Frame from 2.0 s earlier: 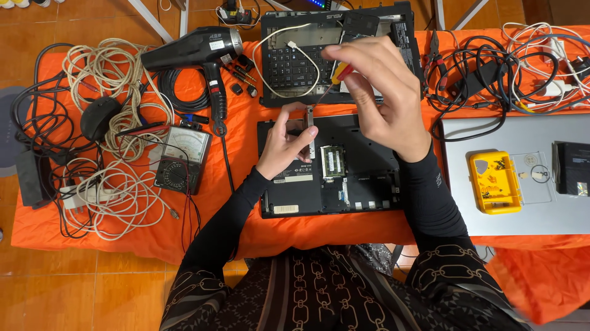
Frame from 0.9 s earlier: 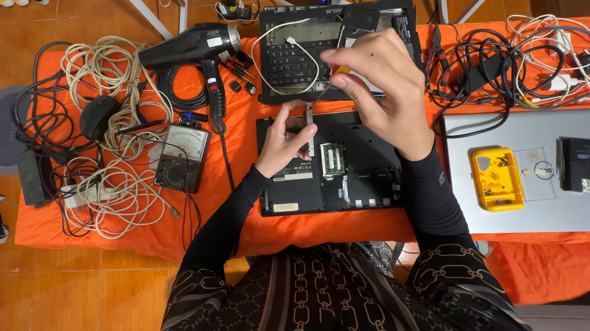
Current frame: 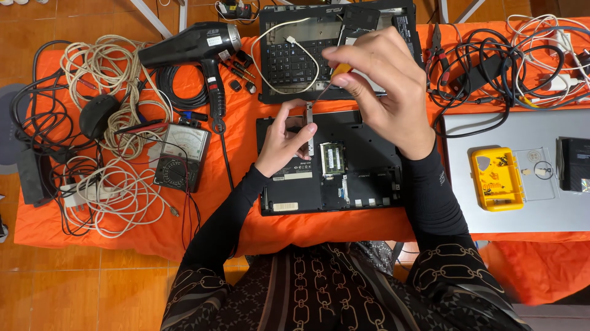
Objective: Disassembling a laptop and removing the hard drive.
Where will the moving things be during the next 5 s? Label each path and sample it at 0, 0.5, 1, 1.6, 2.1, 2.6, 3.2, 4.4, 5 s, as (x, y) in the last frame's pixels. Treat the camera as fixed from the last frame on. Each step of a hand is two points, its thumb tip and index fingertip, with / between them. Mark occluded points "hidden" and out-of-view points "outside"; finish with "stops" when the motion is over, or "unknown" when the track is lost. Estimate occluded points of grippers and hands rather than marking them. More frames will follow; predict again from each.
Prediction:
yellow and red screwdriver: (336, 77) (334, 77) (334, 76) (331, 79) (338, 86) (340, 83) (331, 89) stops
right hand: (331, 72)/(329, 47) (330, 73)/(327, 49) (328, 78)/(327, 54) (328, 84)/(327, 59) (344, 80)/(339, 62) (350, 80)/(336, 61) (325, 88)/(321, 68) (334, 85)/(330, 69) (326, 88)/(323, 67)

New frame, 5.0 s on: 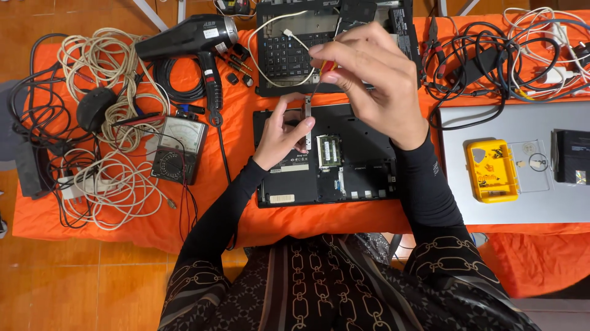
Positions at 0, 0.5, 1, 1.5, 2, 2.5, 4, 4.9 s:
yellow and red screwdriver: (324, 73) (329, 68) (331, 67) (399, 37) (513, 94) (548, 159) (555, 177) (558, 179)
hard drive in metal caddy: (307, 122) (305, 120) (306, 119) (298, 116) (292, 104) (305, 105) stops
left hand: (311, 121)/(304, 98) (307, 121)/(301, 95) (311, 129)/(300, 93) (301, 116)/(290, 83) (295, 101)/(284, 74) (305, 100)/(297, 78) stops
right hand: (320, 73)/(316, 51) (325, 71)/(324, 36) (329, 69)/(331, 37) (401, 36)/(427, 11) (531, 94)/(558, 89) outside (579, 175)/outside (583, 177)/outside

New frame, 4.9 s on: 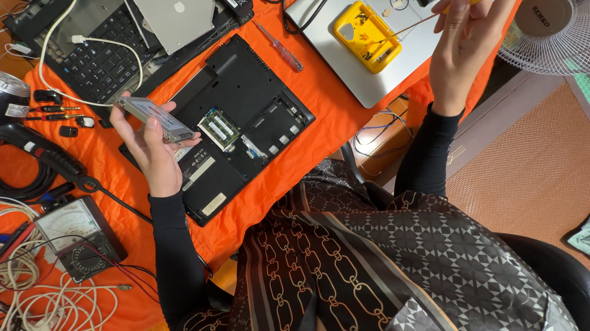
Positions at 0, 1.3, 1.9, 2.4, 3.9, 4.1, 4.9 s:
yellow and red screwdriver: (437, 15) (436, 14) (435, 12) (429, 10) outside outside (147, 11)
hard drive in metal caddy: (157, 119) (156, 120) (156, 120) (156, 121) (152, 124) (145, 110) (134, 119)
left hand: (152, 119)/(123, 98) (151, 119)/(123, 100) (152, 120)/(125, 100) (151, 121)/(123, 99) (152, 124)/(116, 97) (148, 115)/(105, 85) (147, 124)/(92, 110)

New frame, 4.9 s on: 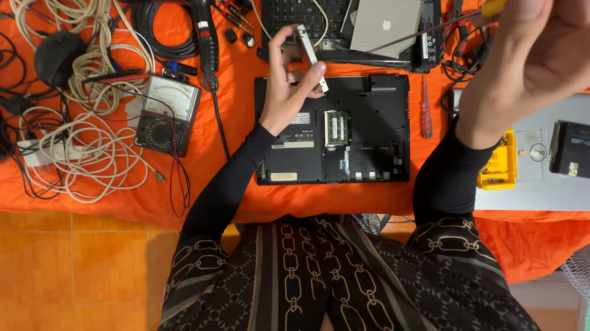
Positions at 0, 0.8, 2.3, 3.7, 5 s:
yellow and red screwdriver: (470, 16) (404, 27) (390, 30) (381, 29) (385, 30)
left hand: (319, 69)/(291, 27) (320, 64)/(296, 29) (322, 61)/(298, 28) stops
right hand: outside (418, 12)/outside (392, 19)/outside (370, 31)/outside (395, 14)/outside

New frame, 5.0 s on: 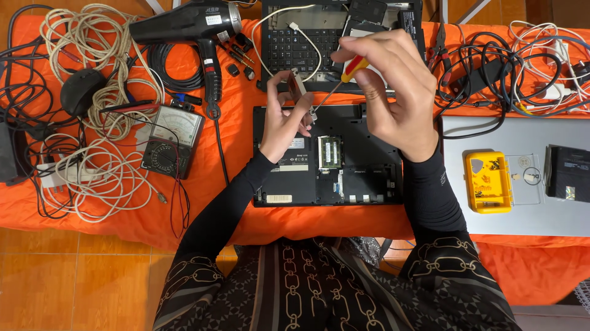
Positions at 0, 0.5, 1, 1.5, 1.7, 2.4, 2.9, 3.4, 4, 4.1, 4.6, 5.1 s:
yellow and red screwdriver: (346, 77) (343, 78) (344, 78) (343, 79) (344, 77) (342, 80) (341, 81) (343, 84) (335, 96) stops
right hand: (353, 66)/(347, 46) (350, 73)/(344, 50) (345, 78)/(344, 51) (347, 77)/(343, 52) (344, 75)/(344, 49) (339, 80)/(341, 50) (346, 80)/(341, 55) (345, 83)/(342, 62) (339, 101)/(330, 76) (338, 96)/(329, 74) (333, 97)/(327, 70) (333, 98)/(328, 76)

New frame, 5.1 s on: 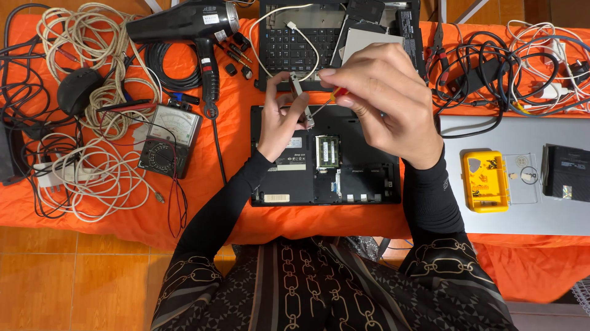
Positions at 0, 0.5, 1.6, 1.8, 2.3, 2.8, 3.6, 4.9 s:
right hand: (331, 96)/(326, 75) (330, 101)/(326, 79) (326, 105)/(327, 77) (326, 111)/(327, 84) (325, 112)/(325, 88) (328, 107)/(325, 82) (335, 90)/(326, 72) (329, 97)/(321, 71)

